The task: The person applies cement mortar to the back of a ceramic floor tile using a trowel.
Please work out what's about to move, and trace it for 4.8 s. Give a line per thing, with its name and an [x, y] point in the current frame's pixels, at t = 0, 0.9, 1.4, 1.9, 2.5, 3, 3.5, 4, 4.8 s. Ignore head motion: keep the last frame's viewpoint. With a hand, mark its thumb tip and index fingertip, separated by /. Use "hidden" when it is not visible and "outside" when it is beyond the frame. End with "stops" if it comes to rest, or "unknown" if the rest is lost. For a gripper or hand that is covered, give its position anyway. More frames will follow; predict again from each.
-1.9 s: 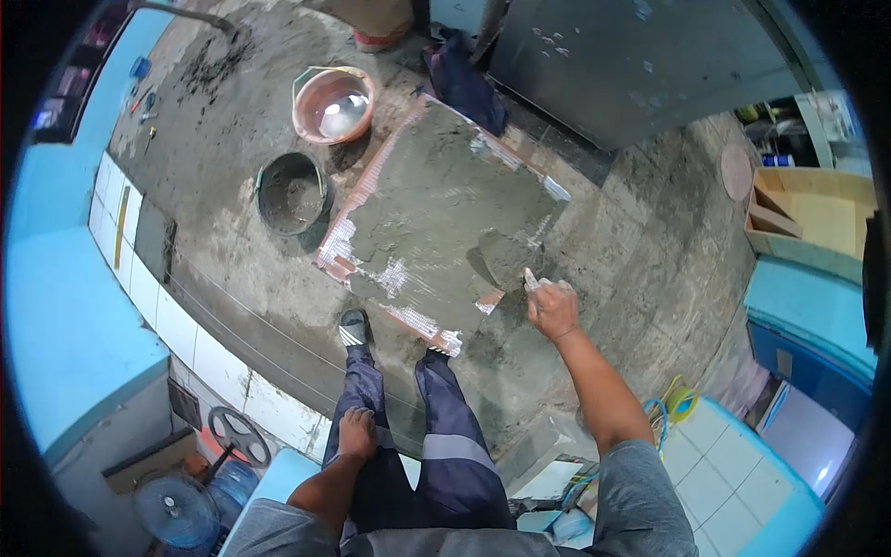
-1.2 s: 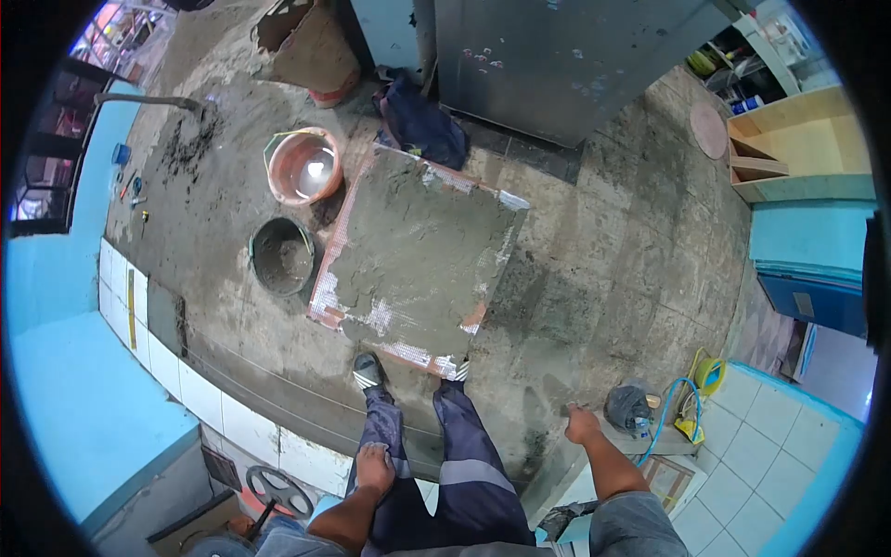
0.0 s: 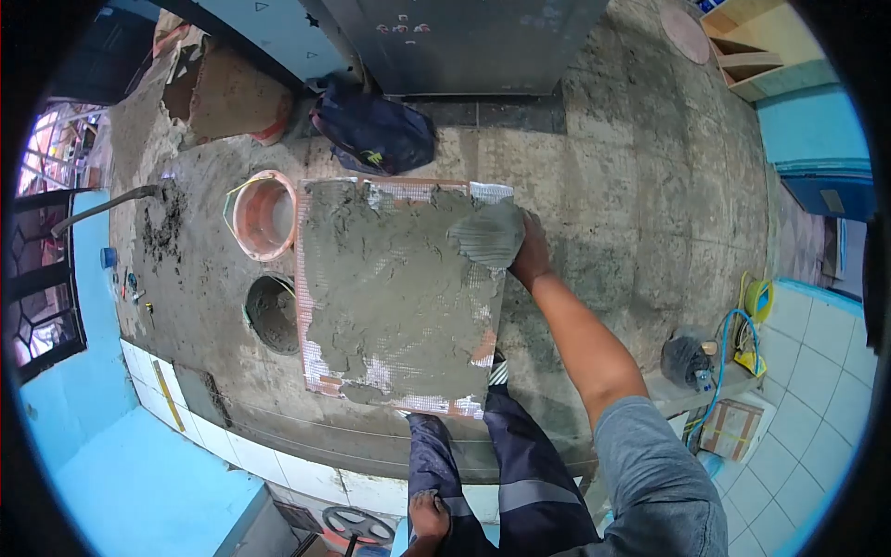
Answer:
pointed metal trowel with wooden handle: [491, 238] [611, 298] [497, 269] [387, 285] [465, 345] [317, 410] [367, 390] [395, 326] [427, 397]
left hand: [438, 500]/[433, 494] [428, 501]/[423, 495] [368, 505]/[365, 499] [313, 506]/[308, 500] [299, 495]/[297, 487] [302, 499]/[299, 490] [306, 498]/[305, 489] stops
right hand: [501, 237]/[502, 215] [606, 352]/[617, 333] [502, 313]/[512, 300] [374, 343]/[387, 330] [450, 387]/[462, 379] [323, 417]/[332, 401] [363, 438]/[375, 428] [371, 381]/[386, 373] [409, 438]/[419, 433]

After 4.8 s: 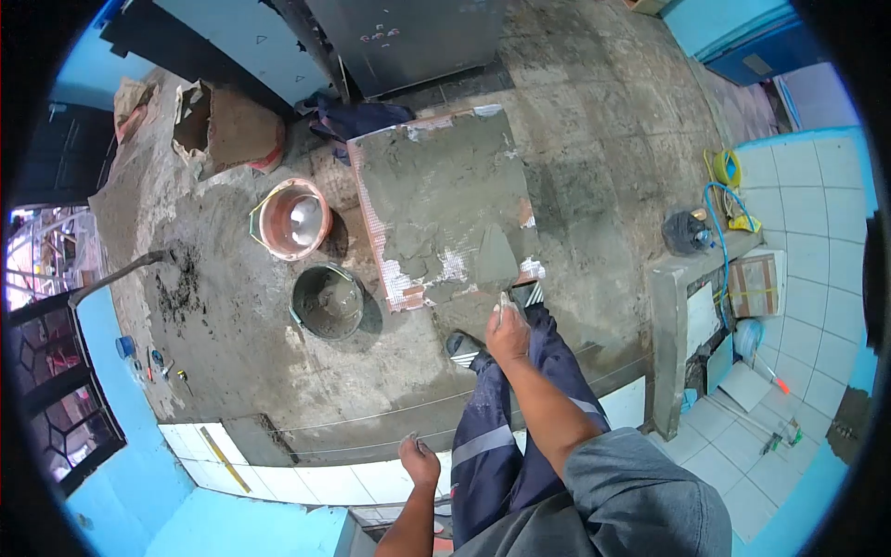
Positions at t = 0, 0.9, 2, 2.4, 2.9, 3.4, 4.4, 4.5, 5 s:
pointed metal trowel with wooden handle: [497, 269] [469, 301] [514, 216] [561, 210] hidden hidden hidden hidden [461, 79]
left hand: [421, 444]/[416, 436] [429, 446]/[426, 437] [446, 452]/[440, 446] [520, 393]/[515, 388] [525, 348]/[519, 343] [525, 352]/[523, 354] [468, 432]/[463, 429] [471, 410]/[468, 408] [512, 289]/[507, 294]
right hand: [495, 313]/[501, 307] [460, 346]/[465, 340] [543, 215]/[543, 210] [591, 211]/[593, 210] [696, 326]/[695, 321] [641, 296]/[635, 291] [708, 206]/[708, 200] [693, 173]/[693, 169] [520, 91]/[517, 87]

